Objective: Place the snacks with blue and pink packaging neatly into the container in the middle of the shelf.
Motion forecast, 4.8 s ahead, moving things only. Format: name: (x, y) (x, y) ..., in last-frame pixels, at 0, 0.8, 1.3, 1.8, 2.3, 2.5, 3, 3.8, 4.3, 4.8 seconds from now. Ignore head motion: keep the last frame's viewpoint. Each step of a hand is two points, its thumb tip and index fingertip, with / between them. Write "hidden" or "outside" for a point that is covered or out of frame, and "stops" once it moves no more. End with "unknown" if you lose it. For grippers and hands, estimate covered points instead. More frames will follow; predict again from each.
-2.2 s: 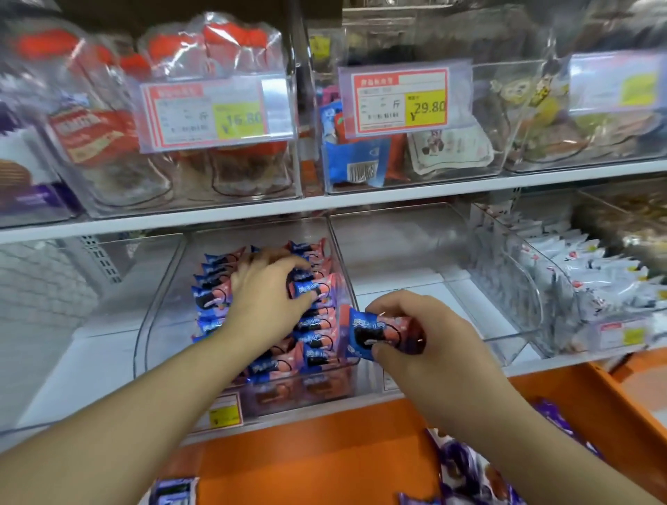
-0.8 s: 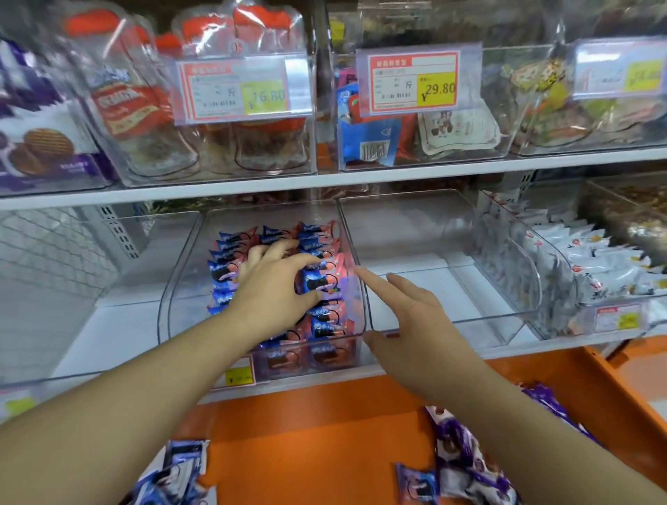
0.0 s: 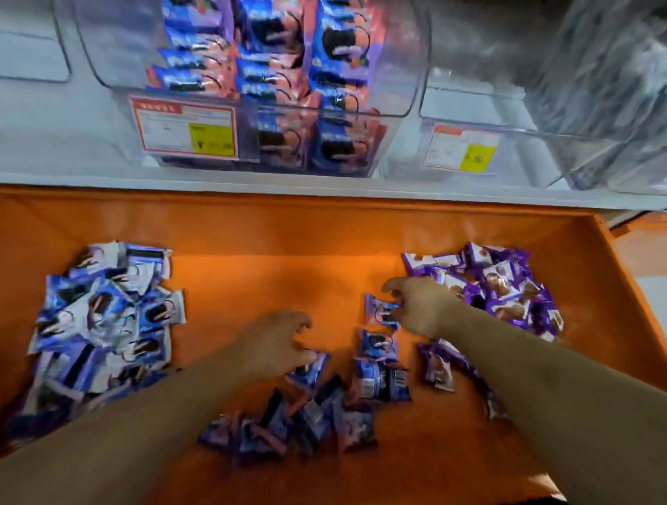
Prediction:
blue and pink snack packet: (308, 370) (270, 294) hidden outside (374, 8) (373, 13) hidden hidden hidden hidden
blue and pink snack packet: (381, 310) (340, 269) (273, 193) outside (507, 0) (484, 3) outside (358, 63) (346, 77) hidden
left hand: (318, 355)/(312, 326) (289, 305)/(273, 273) (123, 189)/(109, 84) (272, 51)/outside (365, 56)/(363, 23) (366, 67)/(363, 24) (370, 15)/outside (377, 81)/(362, 45) (302, 312)/(304, 296) (306, 432)/(328, 399)
right hand: (397, 311)/(387, 288) (321, 271)/(329, 260) (280, 176)/(281, 174) outside (517, 6)/outside (491, 7)/outside (417, 8)/outside (427, 76)/outside (372, 293)/(355, 275) (373, 346)/(367, 321)

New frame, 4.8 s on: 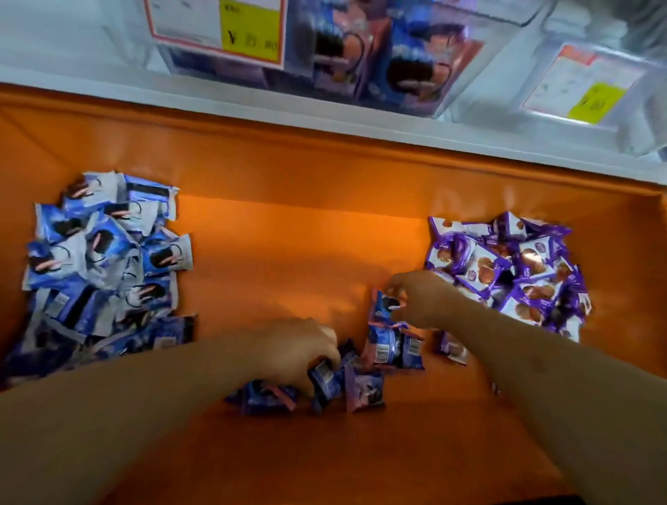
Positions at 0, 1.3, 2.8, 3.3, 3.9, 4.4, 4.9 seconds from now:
blue and pink snack packet: (387, 309) hidden outside hidden hidden hidden hidden
blue and pink snack packet: (324, 381) hidden hidden outside outside outside outside

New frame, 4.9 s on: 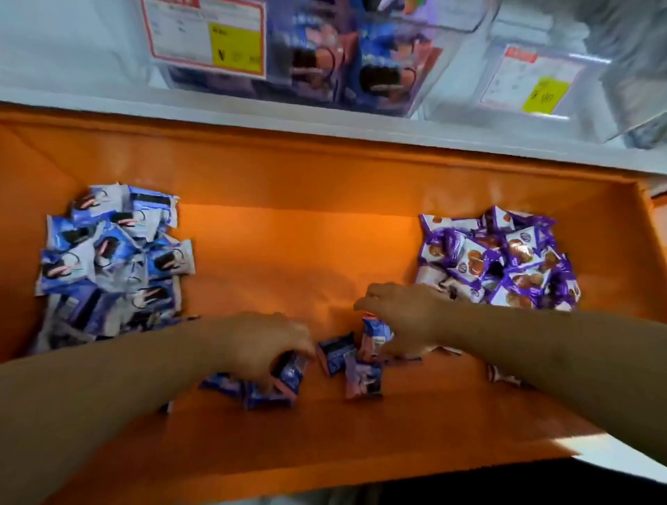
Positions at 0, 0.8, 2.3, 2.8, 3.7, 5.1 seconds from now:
blue and pink snack packet: (375, 336) (474, 88) hidden outside hidden hidden
blue and pink snack packet: (290, 372) (180, 98) hidden hidden hidden hidden
blue and pink snack packet: hidden (412, 429) hidden hidden hidden (377, 336)
left hand: (277, 393)/(315, 355) (215, 146)/(249, 132) unknown
right hand: (381, 348)/(357, 303) (448, 83)/(336, 131) outside outside outside (395, 332)/(357, 313)

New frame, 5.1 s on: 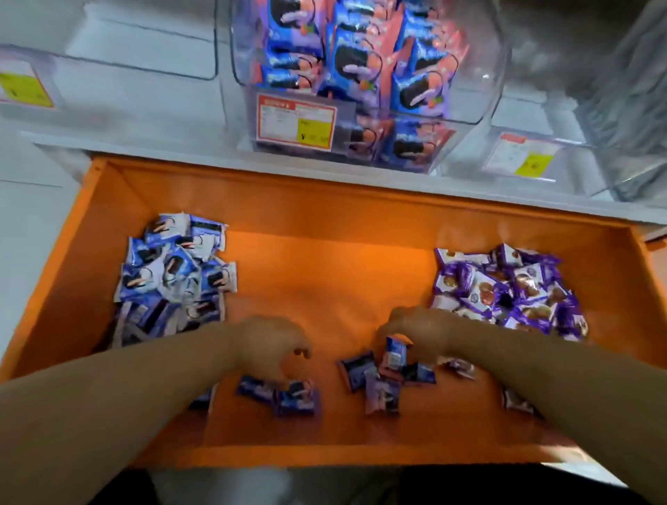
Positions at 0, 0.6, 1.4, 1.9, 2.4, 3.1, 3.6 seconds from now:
blue and pink snack packet: (297, 397) (302, 366) (247, 124) (248, 52) (236, 24) outside outside
blue and pink snack packet: (394, 356) (388, 328) (411, 127) (355, 125) (422, 43) outside outside
left hand: (291, 384)/(313, 350) (289, 381)/(303, 358) (291, 212)/(277, 124) (325, 110)/(294, 59) (295, 106)/(277, 16) (189, 31)/outside (206, 25)/outside
right hand: (411, 353)/(377, 334) (390, 342)/(383, 315) (385, 166)/(399, 108) (370, 180)/outside (394, 103)/(413, 43) (288, 13)/outside outside

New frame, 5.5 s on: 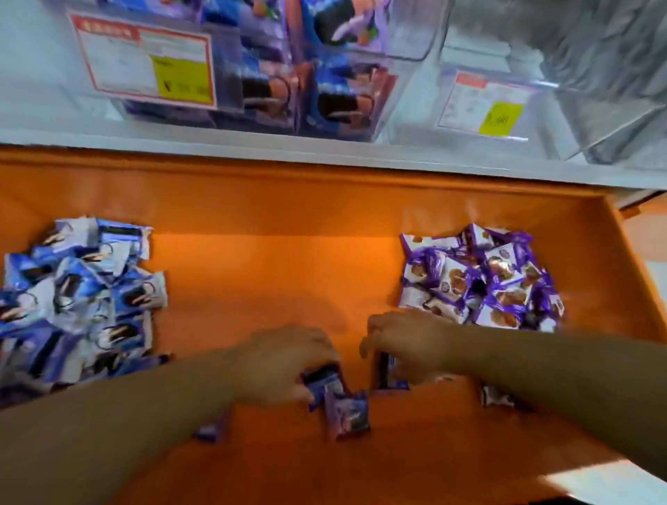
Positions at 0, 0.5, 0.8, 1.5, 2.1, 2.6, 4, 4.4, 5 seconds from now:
blue and pink snack packet: (323, 382) (298, 349) (232, 283) outside outside hidden outside outside outside
blue and pink snack packet: (391, 372) (379, 339) (319, 262) hidden hidden hidden outside outside hidden
left hand: (313, 390)/(341, 351) (301, 364)/(317, 336) (248, 272)/(257, 262) unknown
right hand: (393, 370)/(362, 352) (378, 358)/(360, 327) (321, 300)/(301, 228) unknown

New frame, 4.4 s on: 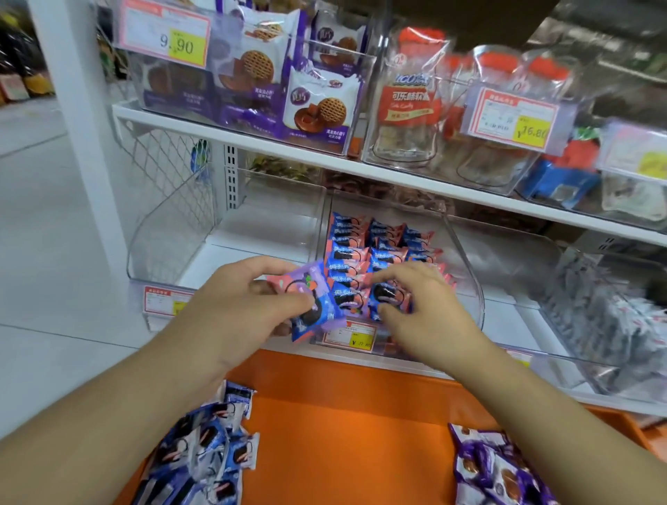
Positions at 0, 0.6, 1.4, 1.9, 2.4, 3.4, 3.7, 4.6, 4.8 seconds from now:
blue and pink snack packet: (308, 299) (371, 297) (350, 305) (349, 306) (349, 306) (349, 306) (349, 306) (349, 306) hidden
blue and pink snack packet: outside outside outside outside outside (371, 391) (375, 357) (386, 378) (395, 354)
blue and pink snack packet: outside outside outside outside outside (457, 373) (468, 352) (527, 353) (512, 334)
left hand: (312, 295)/(304, 274) (371, 310)/(376, 276) (338, 313)/(349, 296) outside/(344, 497) outside (388, 414)/(374, 358) (375, 352)/(378, 334) (382, 389)/(398, 367) (394, 356)/(405, 322)
right hand: (380, 306)/(370, 285) (402, 316)/(404, 300) (427, 312)/(419, 295) outside outside (457, 395)/(473, 366) (466, 367)/(490, 285) (505, 352)/(536, 342) (495, 337)/(519, 323)

